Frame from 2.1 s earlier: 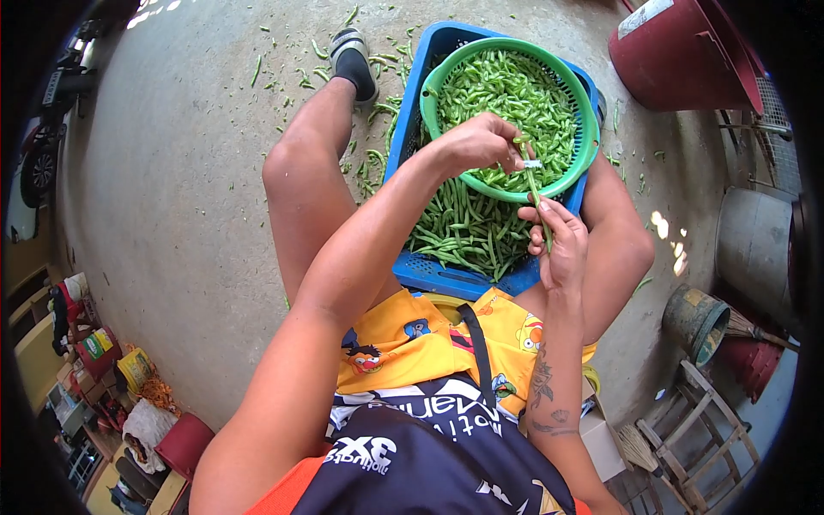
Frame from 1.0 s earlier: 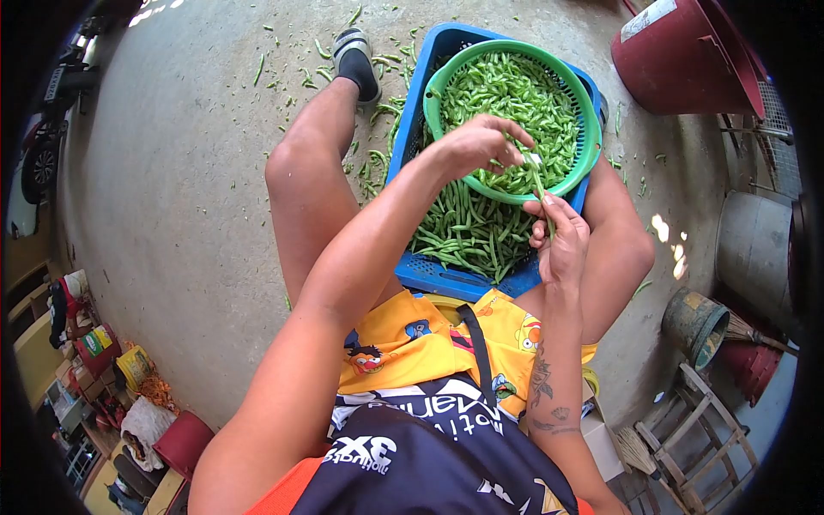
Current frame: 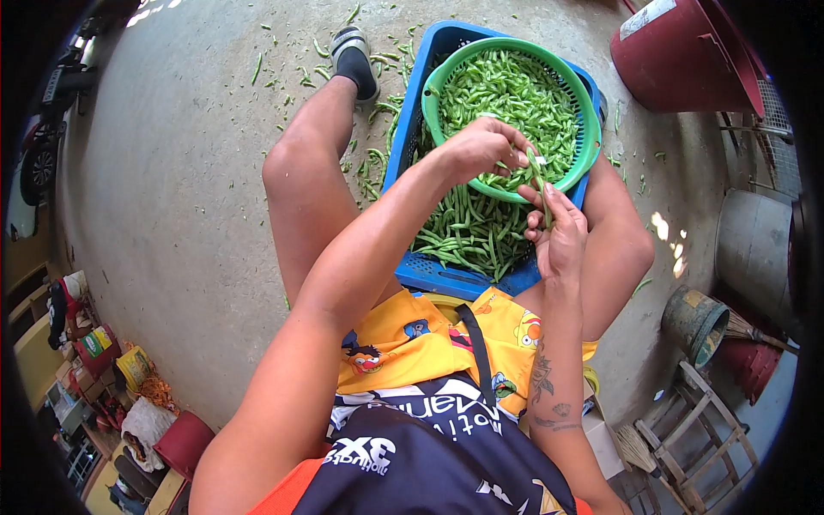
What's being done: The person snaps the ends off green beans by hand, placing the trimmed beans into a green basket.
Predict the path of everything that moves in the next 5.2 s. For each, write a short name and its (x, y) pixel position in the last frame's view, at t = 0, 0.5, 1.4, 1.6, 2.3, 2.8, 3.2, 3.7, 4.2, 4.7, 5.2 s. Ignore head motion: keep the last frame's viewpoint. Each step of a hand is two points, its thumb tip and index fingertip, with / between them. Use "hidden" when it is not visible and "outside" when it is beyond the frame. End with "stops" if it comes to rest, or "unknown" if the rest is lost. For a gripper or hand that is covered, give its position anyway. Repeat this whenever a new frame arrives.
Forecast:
small metal blade: (538, 161) (538, 172) (526, 142) (543, 157) (532, 142) (538, 162) (521, 139) (534, 151) (549, 166) (543, 170) (524, 140)
few green beans: (542, 191) (544, 185) (541, 181) (546, 183) (548, 180) (541, 180) stops
left hand: (524, 163)/(534, 159) (529, 170)/(535, 154) (515, 147)/(526, 141) (530, 156)/(534, 150) (523, 146)/(525, 135) (527, 162)/(536, 156) (510, 143)/(518, 136) (520, 150)/(528, 140) (537, 163)/(546, 157) (532, 168)/(538, 164) (514, 144)/(522, 136)

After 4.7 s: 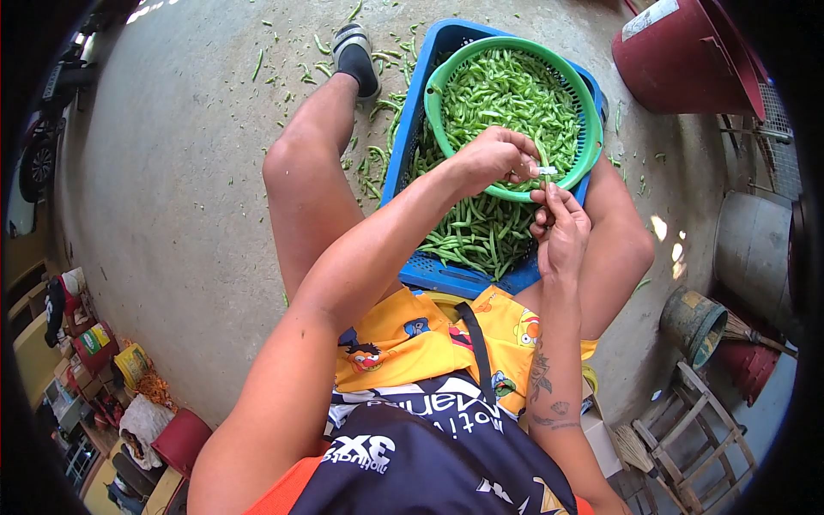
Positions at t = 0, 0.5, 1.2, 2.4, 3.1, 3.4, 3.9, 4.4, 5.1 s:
small metal blade: (546, 170) (527, 139) (548, 178) (515, 112) (504, 125) (460, 181) (445, 206) (427, 201) (389, 167)
bunch of green beans: hidden hidden hidden hidden (489, 217) (500, 223) (470, 230) (521, 217) (520, 232)
left hand: (535, 168)/(541, 164) (517, 144)/(525, 136) (533, 175)/(546, 168) (508, 120)/(511, 115) (496, 135)/(499, 126) (450, 192)/(457, 173) (435, 216)/(446, 198) (425, 208)/(428, 194) (383, 188)/(390, 167)
right hand: (555, 187)/(545, 188) (551, 190)/(543, 192) (551, 188)/(544, 189) (481, 214)/(481, 208) (491, 239)/(494, 220) (505, 261)/(505, 235) (484, 263)/(483, 240) (504, 217)/(505, 199) (499, 214)/(484, 205)

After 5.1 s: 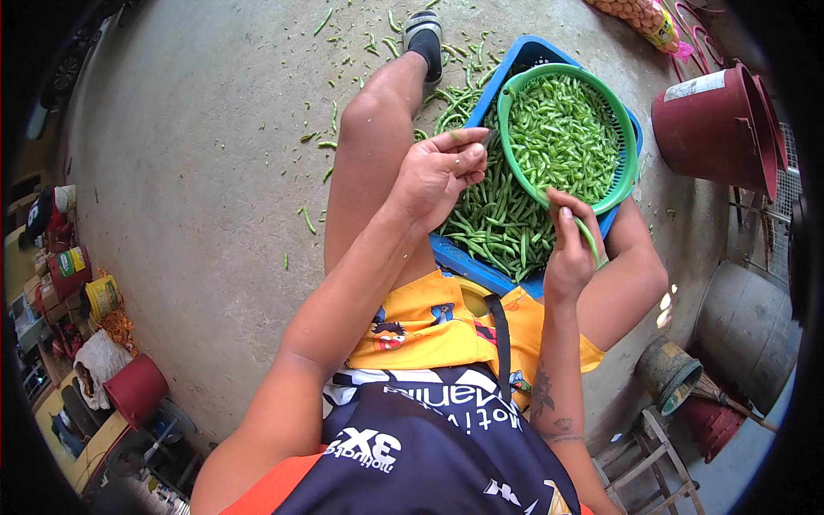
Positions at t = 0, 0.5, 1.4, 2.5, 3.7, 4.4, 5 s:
small metal blade: (489, 139) (473, 109) (504, 147) (508, 158) (476, 110) (502, 143) (477, 123)
bunch of green beans: (583, 229) (482, 177) (536, 201) (571, 203) (507, 159) (543, 185) (574, 192)
left hand: (480, 155)/(488, 140) (473, 116)/(474, 113) (501, 157)/(505, 142) (505, 171)/(508, 146) (475, 121)/(475, 112) (493, 155)/(497, 136) (475, 135)/(477, 124)
right hand: (568, 210)/(558, 198) (479, 182)/(484, 177) (525, 183)/(520, 177) (587, 189)/(587, 188) (500, 157)/(506, 149) (563, 177)/(557, 177) (594, 178)/(588, 169)

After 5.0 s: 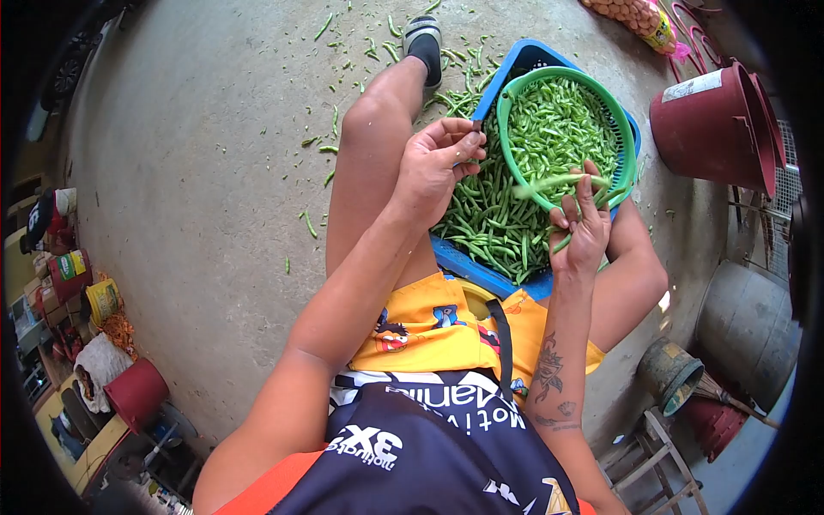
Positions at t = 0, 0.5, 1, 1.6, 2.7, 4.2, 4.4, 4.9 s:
small metal blade: (478, 126) (521, 173) (496, 164) (470, 112) (489, 153) (466, 105) (468, 108) (474, 114)
bunch of green beans: (573, 193) (548, 208) (535, 218) (477, 191) (543, 217) (483, 185) (493, 185) (512, 197)
left hand: (475, 138)/(477, 127) (516, 181)/(521, 167) (487, 171)/(493, 159) (472, 121)/(473, 116) (485, 166)/(491, 150) (466, 119)/(470, 110) unknown
right hand: (593, 179)/(587, 170) (530, 194)/(529, 190) (526, 209)/(517, 207) (471, 200)/(477, 186) (541, 198)/(526, 196) (468, 193)/(477, 186) (474, 188)/(478, 186) (491, 192)/(488, 188)

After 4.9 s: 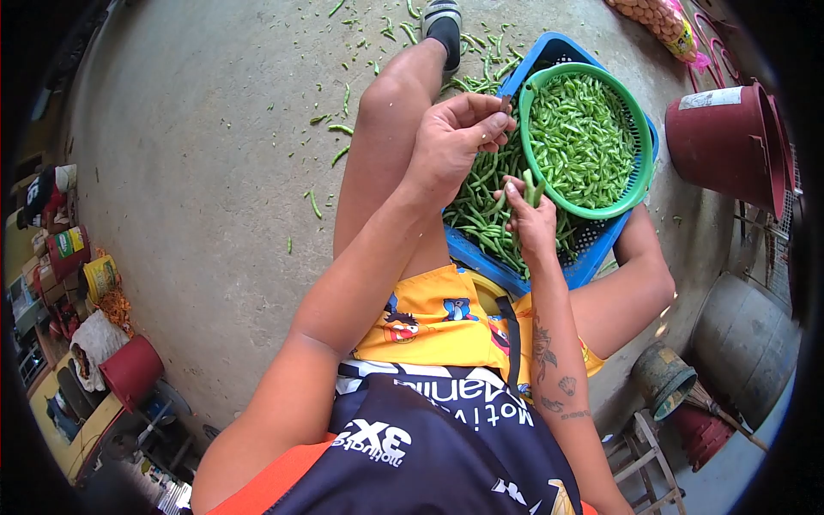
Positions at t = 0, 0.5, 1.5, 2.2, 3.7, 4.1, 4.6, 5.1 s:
small metal blade: (506, 106) (522, 142) (481, 104) (508, 110) (536, 184) (524, 163) (505, 121) (505, 111)
bunch of green beans: (530, 192) (572, 218) (527, 135) (500, 192) (571, 231) (551, 235) (536, 186) (485, 185)
left hand: (503, 117)/(506, 110) (519, 155)/(521, 143) (473, 121)/(484, 96) (494, 128)/(501, 108) (526, 190)/(534, 179) (516, 171)/(531, 161) (501, 125)/(484, 102) (501, 123)/(503, 113)
right hand: (510, 186)/(506, 181) (595, 182)/(575, 168) (510, 135)/(498, 136) (487, 197)/(493, 187) (598, 191)/(582, 176) (568, 195)/(556, 189) (520, 182)/(522, 190) (483, 193)/(491, 188)

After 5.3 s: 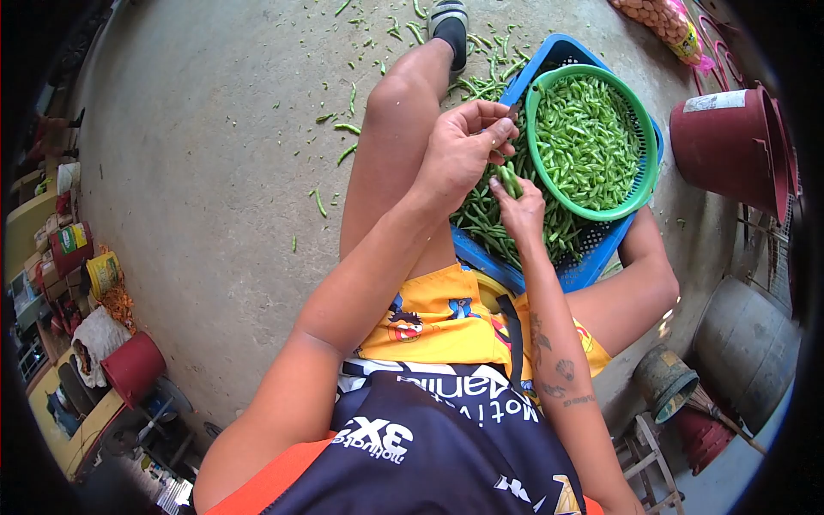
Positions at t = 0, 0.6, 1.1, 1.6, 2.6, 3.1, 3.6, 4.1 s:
small metal blade: (514, 111) (544, 159) (534, 160) (557, 184) (635, 184) (640, 181) (614, 157) (617, 183)
bunch of green beans: (509, 180) (577, 212) (606, 223) (624, 239) (636, 244) (637, 238) (629, 242) (628, 231)
left hand: (512, 125)/(514, 117) (537, 169)/(541, 156) (529, 171)/(535, 140) (549, 193)/(558, 181) (630, 188)/(630, 179) (635, 186)/(637, 182) (606, 155)/(612, 155) (608, 179)/(616, 176)
right hand: (494, 183)/(503, 180) (555, 200)/(554, 192) (590, 205)/(593, 199) (612, 220)/(621, 206) (641, 222)/(630, 215) (639, 222)/(630, 214) (627, 223)/(620, 219) (624, 213)/(617, 208)

